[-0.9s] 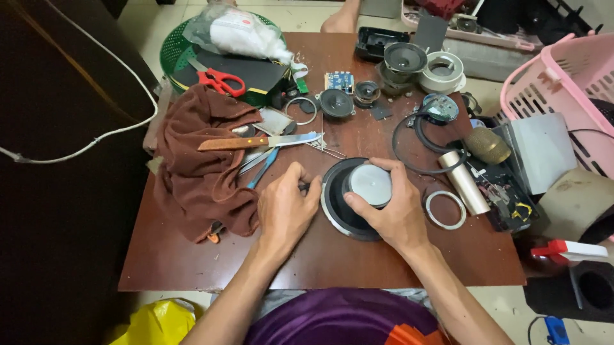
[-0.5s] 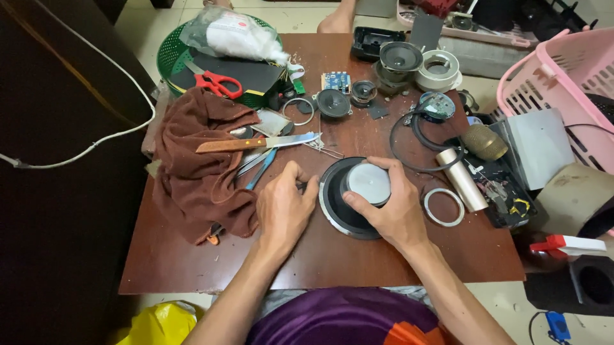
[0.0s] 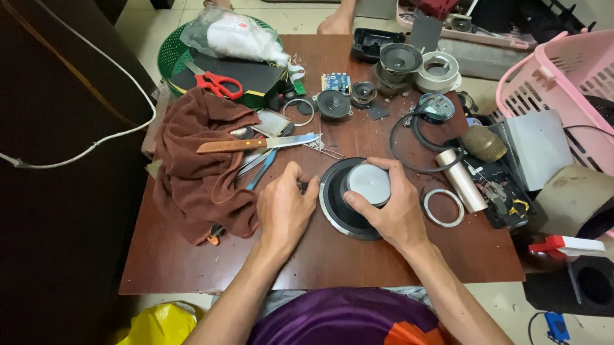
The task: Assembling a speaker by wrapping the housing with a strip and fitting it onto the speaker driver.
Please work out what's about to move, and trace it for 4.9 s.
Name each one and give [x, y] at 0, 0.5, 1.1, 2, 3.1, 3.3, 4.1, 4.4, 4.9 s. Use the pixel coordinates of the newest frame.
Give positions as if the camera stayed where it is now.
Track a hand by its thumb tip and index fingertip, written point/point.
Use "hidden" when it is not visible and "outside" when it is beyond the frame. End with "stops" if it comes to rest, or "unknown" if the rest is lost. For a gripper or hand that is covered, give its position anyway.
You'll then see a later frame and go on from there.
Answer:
left hand: [316, 182]/[301, 187] [317, 180]/[304, 183] [318, 178]/[305, 181] [318, 178]/[308, 181] [318, 174]/[307, 178] [318, 172]/[307, 177] [320, 172]/[308, 175] [321, 171]/[308, 174] [324, 168]/[313, 172]
right hand: [344, 196]/[371, 160] [343, 195]/[372, 163] [344, 193]/[373, 162] [345, 189]/[373, 159] [344, 192]/[372, 160] [344, 191]/[372, 160] [350, 191]/[374, 151] [355, 185]/[377, 157] [388, 128]/[378, 158]

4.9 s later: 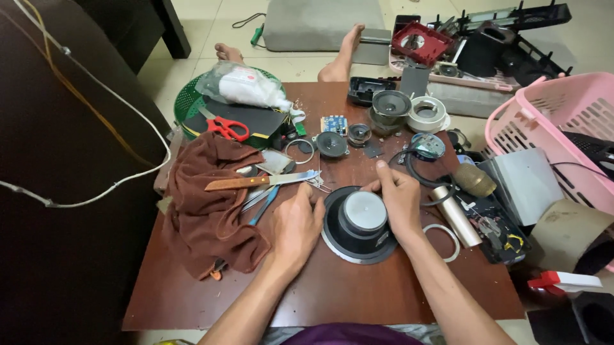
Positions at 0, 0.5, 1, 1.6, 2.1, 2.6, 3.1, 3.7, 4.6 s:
left hand: [321, 203]/[310, 208] [320, 206]/[310, 210] [319, 206]/[309, 210] [316, 209]/[306, 212] [314, 210]/[304, 212] [318, 219]/[309, 226] [318, 219]/[311, 224] [318, 213]/[311, 214] [318, 210]/[312, 212]
right hand: [378, 166]/[371, 193] [386, 162]/[372, 194] [388, 162]/[371, 194] [339, 218]/[362, 191] [338, 213]/[361, 189] stops

